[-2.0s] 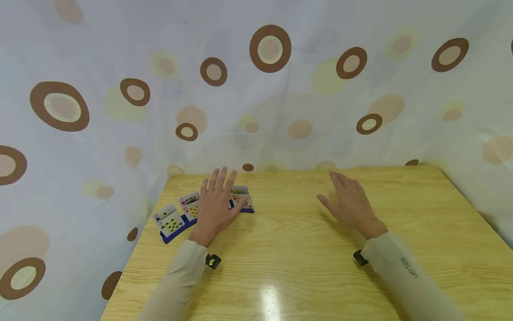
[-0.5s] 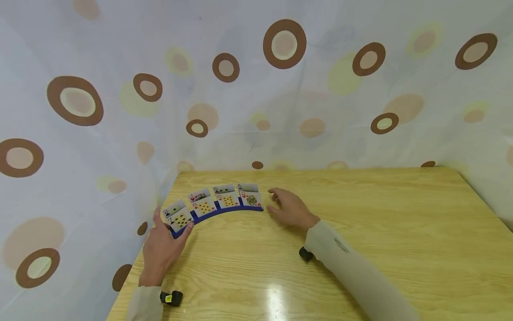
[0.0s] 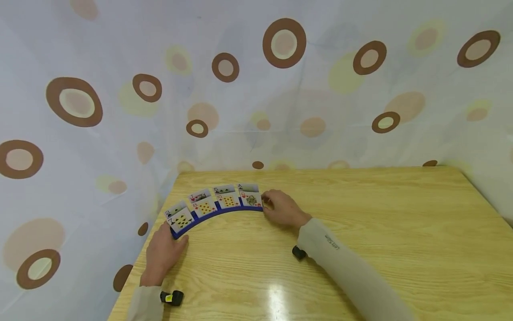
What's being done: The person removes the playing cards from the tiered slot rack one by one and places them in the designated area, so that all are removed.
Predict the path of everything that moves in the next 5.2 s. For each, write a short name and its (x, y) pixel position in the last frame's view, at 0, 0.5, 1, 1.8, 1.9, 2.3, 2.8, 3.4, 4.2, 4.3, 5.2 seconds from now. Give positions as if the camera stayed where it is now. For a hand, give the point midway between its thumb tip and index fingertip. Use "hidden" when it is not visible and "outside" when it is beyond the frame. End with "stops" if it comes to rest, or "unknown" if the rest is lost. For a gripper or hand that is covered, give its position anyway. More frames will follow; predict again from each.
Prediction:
curved blue card rack: (217, 210) (220, 200) (231, 205) (261, 205) (265, 205) (279, 204) (287, 203) (294, 204) stops
queen of hearts card: (251, 200) (250, 200) (261, 205) (293, 206) (297, 205) (313, 205) (323, 205) (332, 204) stops
ten of diamonds card: (228, 201) (228, 201) (237, 203) (270, 201) (274, 201) (288, 200) (298, 199) (306, 198) stops
eight of diamonds card: (204, 207) (205, 207) (213, 209) (245, 205) (249, 203) (263, 200) (272, 199) (281, 198) stops
seven of spades card: (181, 219) (182, 219) (188, 220) (220, 213) (224, 212) (238, 207) (248, 205) (256, 204) stops
ace of clubs card: (248, 188) (249, 189) (258, 193) (293, 193) (297, 193) (313, 192) (324, 192) (333, 191) stops
left hand: (189, 226) (187, 225) (194, 226) (224, 218) (227, 217) (240, 212) (249, 210) (257, 210) stops
right hand: (267, 201) (264, 205) (273, 209) (304, 212) (308, 212) (323, 212) (333, 213) (342, 214) (341, 213) (342, 211) (347, 212)

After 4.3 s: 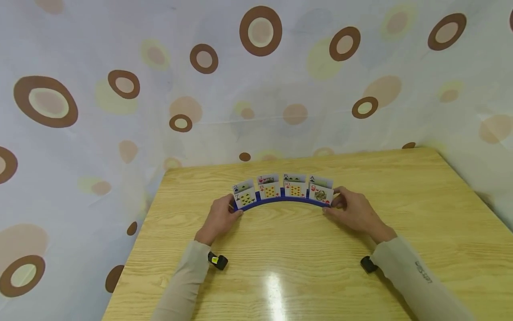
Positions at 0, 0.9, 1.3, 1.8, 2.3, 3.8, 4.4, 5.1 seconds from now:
queen of hearts card: (321, 195) (321, 195) (321, 194) (304, 212) (293, 226) (290, 234) stops
right hand: (331, 201) (335, 202) (335, 201) (319, 218) (310, 231) (307, 238) (308, 227) (309, 194)

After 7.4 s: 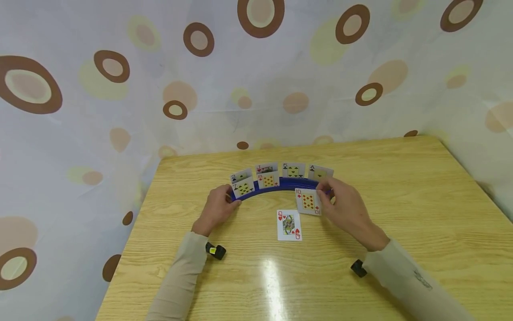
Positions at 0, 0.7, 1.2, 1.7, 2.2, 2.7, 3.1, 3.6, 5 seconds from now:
ten of diamonds card: (309, 202) (318, 217) (315, 223) (315, 225) stops
right hand: (322, 191) (331, 201) (326, 206) (325, 208) (326, 207) (317, 197) (305, 189) (293, 177) (289, 176)

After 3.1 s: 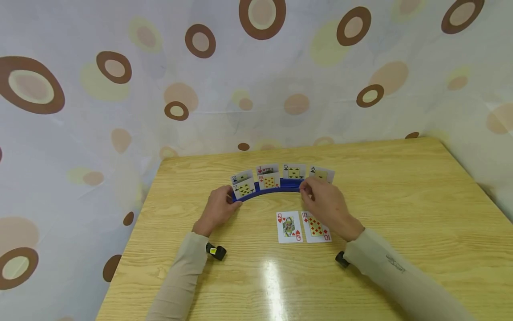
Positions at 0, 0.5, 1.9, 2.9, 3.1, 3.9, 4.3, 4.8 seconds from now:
eight of diamonds card: (269, 181) (269, 181) (276, 185) (327, 199) (335, 204) (347, 225) (347, 224) (344, 223)
right hand: (306, 190) (294, 178) (290, 178) (339, 184) (346, 188) (354, 206) stops

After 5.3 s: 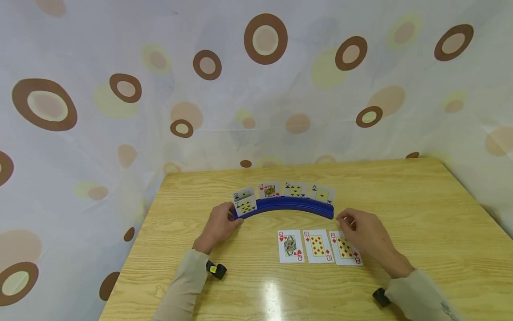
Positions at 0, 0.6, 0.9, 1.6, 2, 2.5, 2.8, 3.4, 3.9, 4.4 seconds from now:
seven of spades card: (245, 206) (245, 206) (245, 206) (245, 206) (245, 206) (246, 207) (250, 205) (276, 204) (305, 209) (325, 214)
right hand: (340, 219) (303, 209) (286, 205) (264, 193) (262, 195) (259, 198) (264, 198) (290, 198) (319, 201) (338, 203)

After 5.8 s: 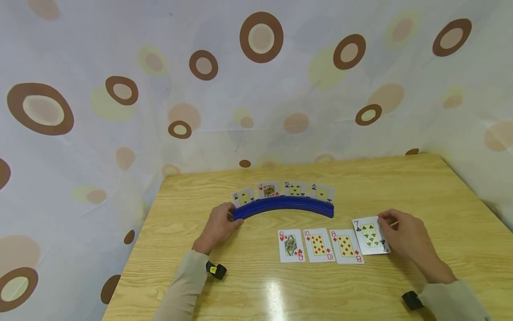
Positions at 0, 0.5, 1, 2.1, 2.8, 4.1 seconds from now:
ace of clubs card: (323, 193) (323, 193) (323, 193) (323, 193) (325, 190) (297, 277)
right hand: (379, 217) (383, 222) (381, 219) (342, 195) (339, 188) (311, 262)

